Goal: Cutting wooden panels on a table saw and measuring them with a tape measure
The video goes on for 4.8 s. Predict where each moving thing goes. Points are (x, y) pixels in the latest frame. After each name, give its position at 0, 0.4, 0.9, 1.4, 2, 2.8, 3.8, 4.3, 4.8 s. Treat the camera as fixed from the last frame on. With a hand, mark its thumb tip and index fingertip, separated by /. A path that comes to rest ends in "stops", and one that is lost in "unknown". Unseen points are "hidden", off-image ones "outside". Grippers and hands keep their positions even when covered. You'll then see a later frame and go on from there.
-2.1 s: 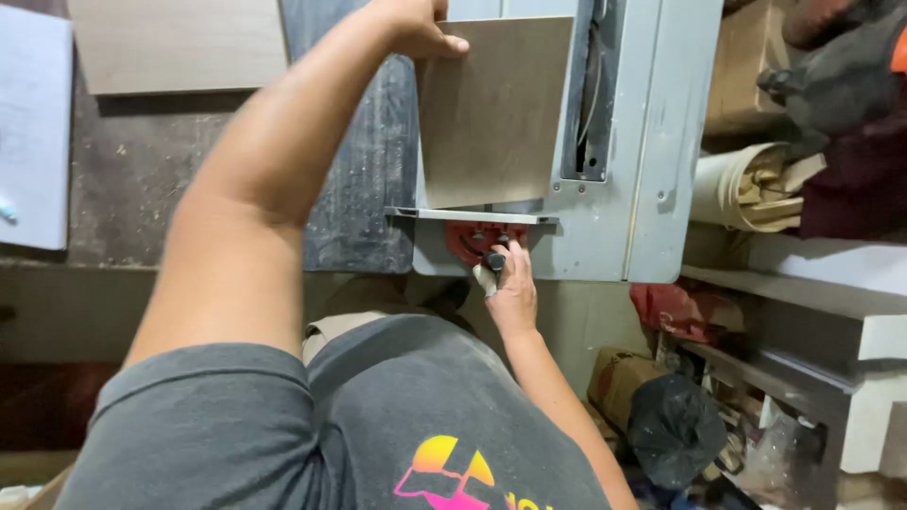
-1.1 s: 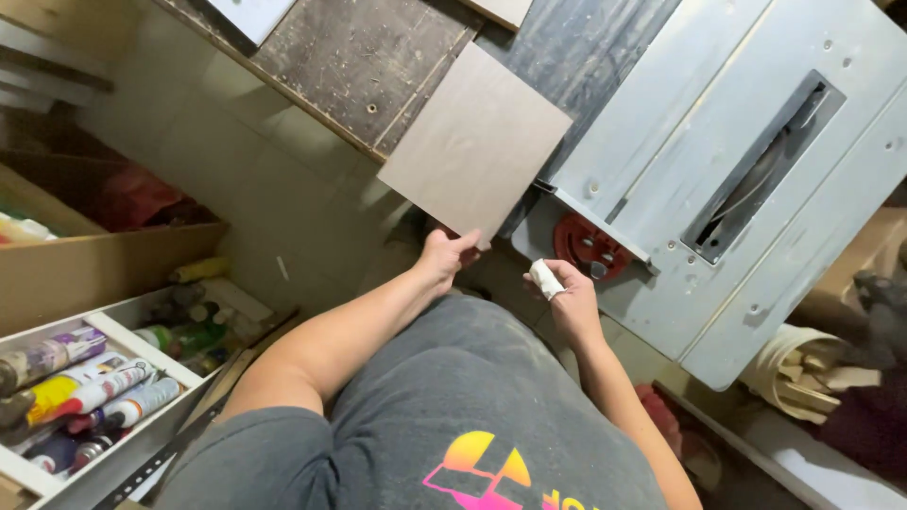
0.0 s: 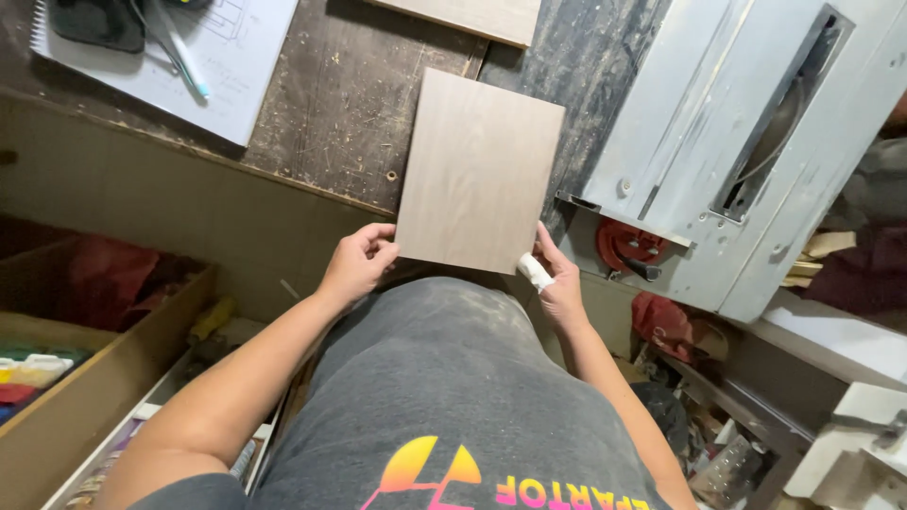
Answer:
smaller rectangular wooden panel: (478, 173) (440, 157) (424, 98) outside outside (450, 13) (449, 6) (448, 6) (446, 15)
left hand: (398, 247)/(395, 231) (367, 225)/(357, 211) (284, 101)/(277, 91) outside (349, 44)/outside (322, 72)/(320, 74) (322, 67)/(322, 71) (340, 70)/(325, 42) (324, 65)/(328, 59)
right hand: (518, 261)/(538, 224) (497, 247)/(508, 208) (551, 108)/(542, 73) (520, 77)/(531, 59) (496, 60)/(535, 17) (495, 120)/(508, 99) stops

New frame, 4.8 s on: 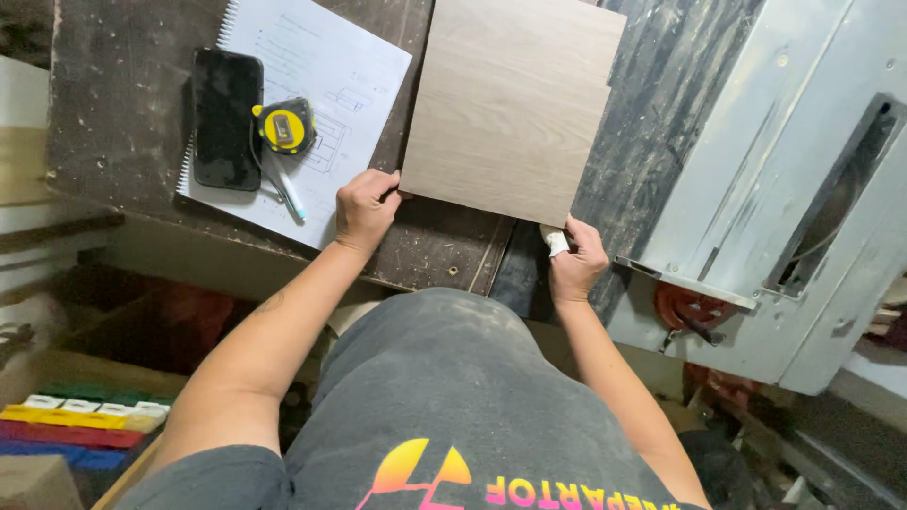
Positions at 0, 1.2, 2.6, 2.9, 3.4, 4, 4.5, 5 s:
smaller rectangular wooden panel: (505, 142) (505, 131) (498, 126) (501, 130) (495, 121) (498, 120) (498, 133) (502, 131)
left hand: (400, 185)/(404, 182) (401, 188)/(407, 189) (398, 185)/(404, 181) (398, 181)/(405, 182) (406, 177)/(414, 173) (425, 178)/(427, 179) (460, 184)/(467, 190) (383, 170)/(360, 162)
right hand: (549, 222)/(564, 211) (555, 226)/(572, 214) (556, 224)/(569, 212) (551, 223)/(568, 210) (536, 215)/(522, 206) (545, 218)/(523, 208) (506, 218)/(511, 183) (471, 190)/(488, 133)

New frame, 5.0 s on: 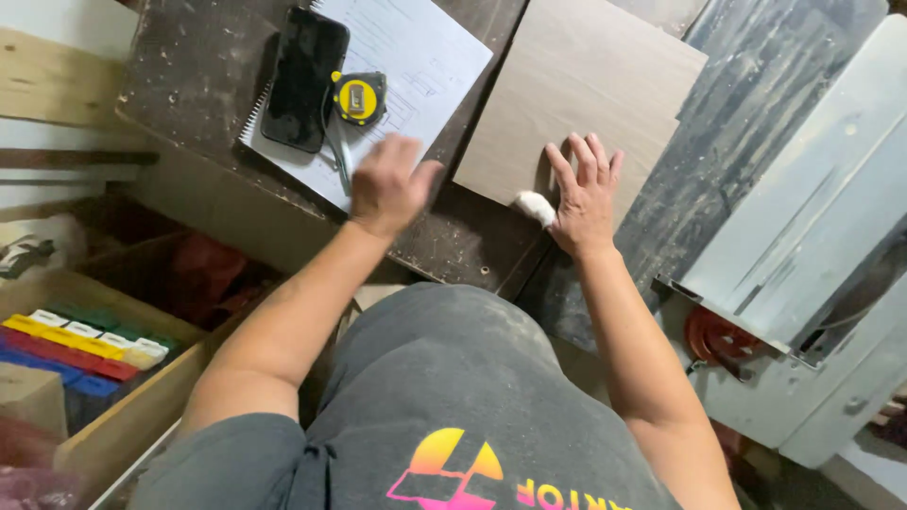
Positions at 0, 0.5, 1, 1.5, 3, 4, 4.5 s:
smaller rectangular wooden panel: (564, 149) (565, 147) (565, 151) (559, 150) (518, 181) outside (499, 190)
white and light blue pen: (340, 156) (333, 178) (474, 148) (678, 111) (386, 17) stops
left hand: (440, 164)/(420, 152) (334, 191)/(318, 198) (478, 154)/(466, 165) (676, 88)/(659, 96) (437, 176)/(423, 173) outside (417, 177)/(406, 170)
right hand: (521, 199)/(549, 148) (540, 248)/(527, 169) (542, 243)/(533, 166) (538, 240)/(540, 168) (551, 255)/(587, 219) (550, 265)/(572, 236) (557, 268)/(603, 229)

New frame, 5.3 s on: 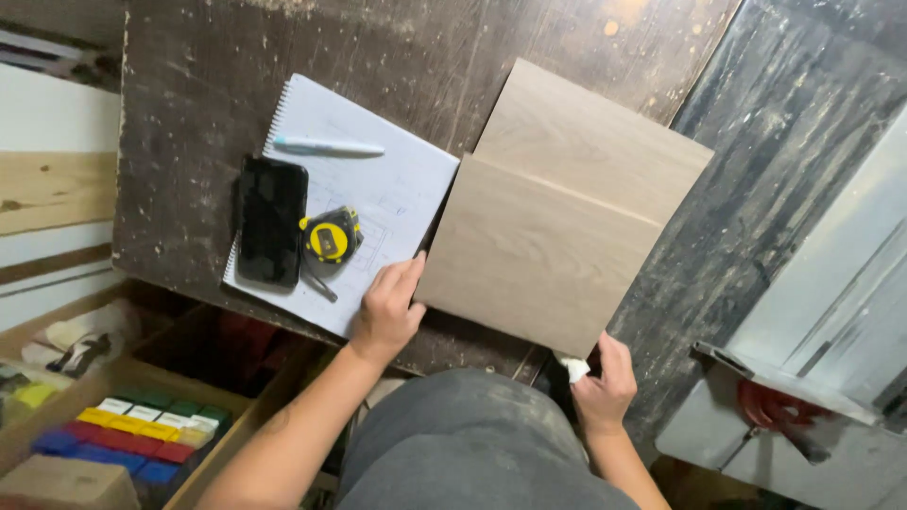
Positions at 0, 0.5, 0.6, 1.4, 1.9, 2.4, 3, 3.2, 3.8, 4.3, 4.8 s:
left hand: (404, 297)/(420, 255) (428, 281)/(434, 274) (433, 277)/(436, 278) (430, 280)/(432, 286) (425, 287)/(429, 283) (428, 278)/(430, 289) (415, 287)/(426, 286) (415, 286)/(428, 280) (423, 284)/(434, 280) (425, 284)/(436, 285) (425, 285)/(431, 290)
right hand: (580, 347)/(599, 329) (582, 339)/(593, 338) (583, 339)/(595, 336) (596, 344)/(594, 336) (579, 347)/(602, 334) (573, 341)/(593, 329) (576, 341)/(593, 329) (577, 341)/(596, 329) (575, 341)/(595, 332) (577, 341)/(596, 332) (544, 350)/(517, 295)

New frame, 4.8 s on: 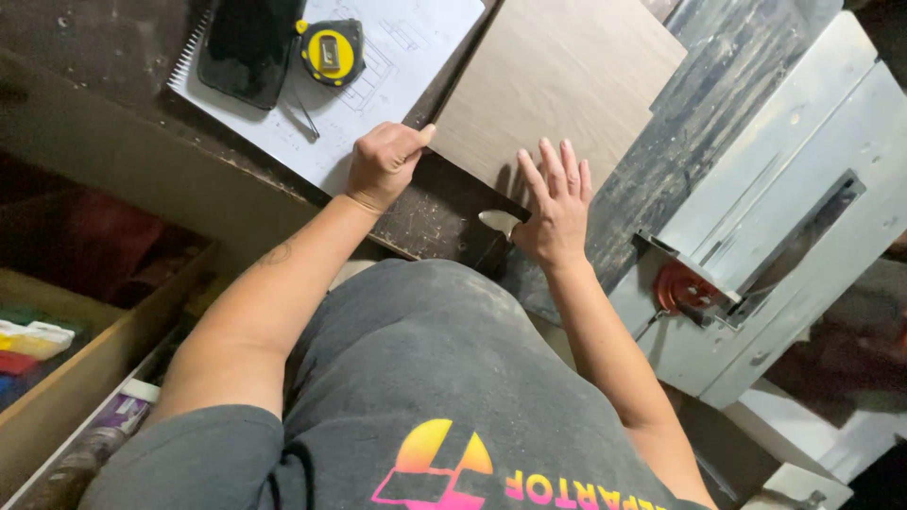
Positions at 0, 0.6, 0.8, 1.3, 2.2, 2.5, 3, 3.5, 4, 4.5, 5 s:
smaller rectangular wooden panel: (541, 116) (528, 107) (531, 101) (582, 96) (626, 78) (622, 78) (620, 75) (606, 71) (595, 74) (596, 76) (649, 75)
left hand: (424, 138)/(432, 141) (416, 97)/(410, 80) outside outside (650, 93)/(631, 97) (645, 92)/(629, 96) (577, 16)/(560, 24) outside outside (630, 61)/(617, 69) outside
right hand: (521, 225)/(520, 153) (496, 201)/(511, 151) (495, 192)/(512, 150) (518, 194)/(517, 146) (543, 167)/(535, 141) (540, 168)/(534, 141) (544, 170)/(529, 136) (546, 177)/(525, 137) (540, 178)/(521, 139) (532, 173)/(520, 142) (555, 174)/(541, 139)

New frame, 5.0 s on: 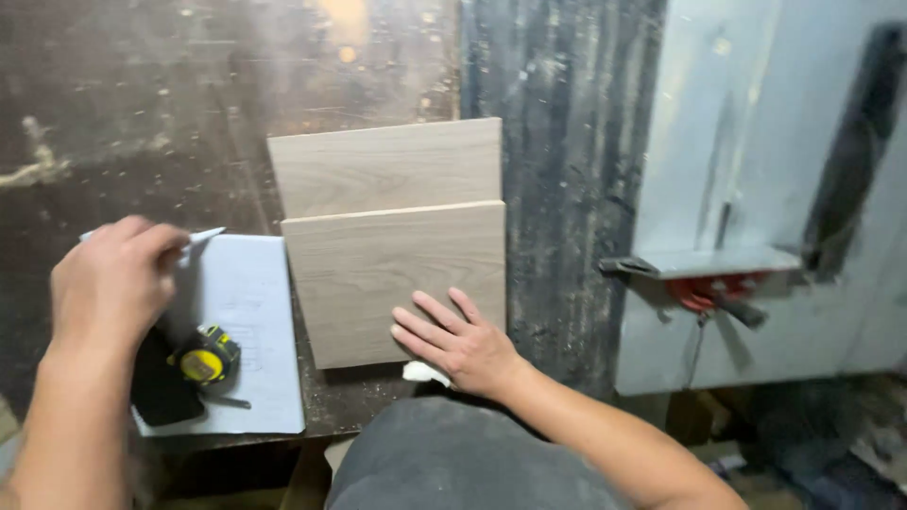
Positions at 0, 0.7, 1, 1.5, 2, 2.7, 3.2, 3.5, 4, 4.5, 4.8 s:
smaller rectangular wooden panel: (400, 286) (399, 377) (178, 341) (89, 221) (195, 368) (195, 368) (195, 368) (195, 368) (195, 368) (195, 368) hidden
larger square wooden panel: (390, 170) (390, 170) (390, 170) (390, 170) (390, 170) (431, 228) (565, 274) (537, 247) (609, 245) (660, 261) (664, 262)
red miter gauge with metal fence: (713, 285) (713, 285) (713, 285) (713, 285) (725, 283) (703, 380) (713, 387) stops
left hand: (167, 256)/(182, 245) (328, 322)/(312, 313) (100, 333)/(141, 321) (55, 243)/(74, 224) (268, 274)/(216, 285) (436, 323)/(357, 267) (464, 311)/(411, 303) (505, 332)/(448, 316) (567, 309)/(510, 277) (564, 317)/(550, 292) (574, 330)/(558, 304)
right hand: (430, 346)/(394, 329) (472, 369)/(475, 331) (514, 373)/(496, 351) (704, 360)/(736, 343) (722, 348)/(743, 310) (716, 406)/(709, 393) (712, 383)/(707, 359) (654, 288)/(664, 251) (716, 305)/(708, 297) (766, 332)/(761, 320) (763, 333)/(758, 323)

